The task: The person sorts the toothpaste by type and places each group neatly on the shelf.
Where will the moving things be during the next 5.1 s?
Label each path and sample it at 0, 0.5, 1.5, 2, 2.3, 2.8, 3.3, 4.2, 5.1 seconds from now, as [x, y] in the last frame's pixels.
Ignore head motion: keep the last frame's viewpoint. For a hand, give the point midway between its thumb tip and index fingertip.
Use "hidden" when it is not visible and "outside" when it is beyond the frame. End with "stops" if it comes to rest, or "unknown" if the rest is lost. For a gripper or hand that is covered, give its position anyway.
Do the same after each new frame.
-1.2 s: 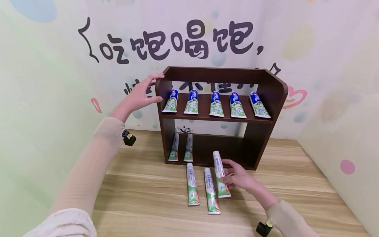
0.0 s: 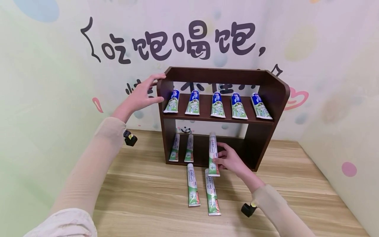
white and green toothpaste tube: [213, 155] [209, 149] [208, 144] [207, 146] [207, 148] stops
right hand: [214, 151] [210, 146] [209, 141] [208, 144] [208, 145] [208, 146] [206, 148] [205, 152] [205, 152]

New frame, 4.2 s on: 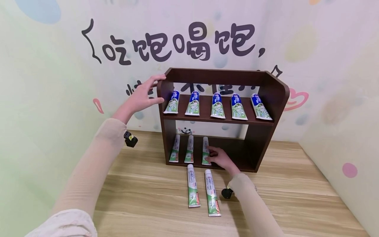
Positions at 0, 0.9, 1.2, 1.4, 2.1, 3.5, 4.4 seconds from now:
right hand: [205, 153] [205, 153] [205, 153] [205, 152] [207, 151] [211, 169] [211, 179]

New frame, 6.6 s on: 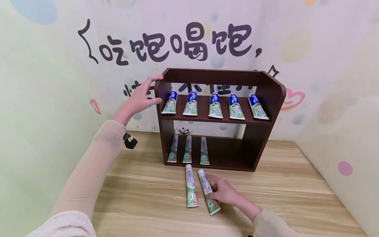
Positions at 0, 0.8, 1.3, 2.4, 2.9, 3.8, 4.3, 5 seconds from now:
white and green toothpaste tube: [208, 192] [208, 193] [208, 188] [219, 164] [223, 154] [224, 147] [225, 149] [222, 151]
right hand: [204, 186] [206, 185] [207, 181] [220, 159] [224, 151] [225, 145] [225, 146] [221, 150]

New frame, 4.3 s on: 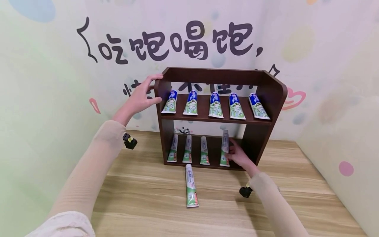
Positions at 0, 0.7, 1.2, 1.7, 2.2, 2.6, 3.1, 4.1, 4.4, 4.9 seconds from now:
right hand: [226, 146] [221, 150] stops

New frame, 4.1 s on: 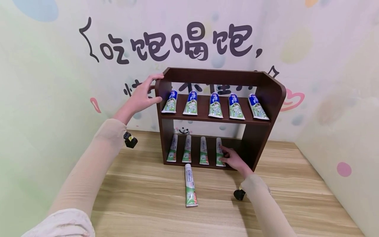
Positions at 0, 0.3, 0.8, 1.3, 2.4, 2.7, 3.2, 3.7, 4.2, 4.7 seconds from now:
right hand: [219, 152] [219, 152] [219, 152] [219, 152] [212, 146] [207, 148] [199, 154] [193, 162] [190, 169] [190, 176]

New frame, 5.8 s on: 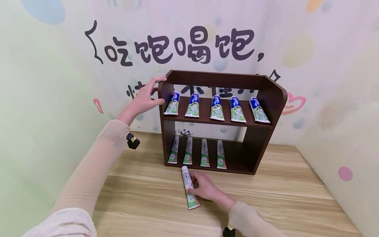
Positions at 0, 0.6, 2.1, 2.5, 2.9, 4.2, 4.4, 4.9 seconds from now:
white and green toothpaste tube: [189, 188] [189, 188] [186, 188] [186, 188] [187, 186] [211, 149] [216, 147] [226, 145]
right hand: [187, 180] [186, 181] [182, 183] [183, 183] [184, 180] [210, 146] [215, 144] [225, 141]

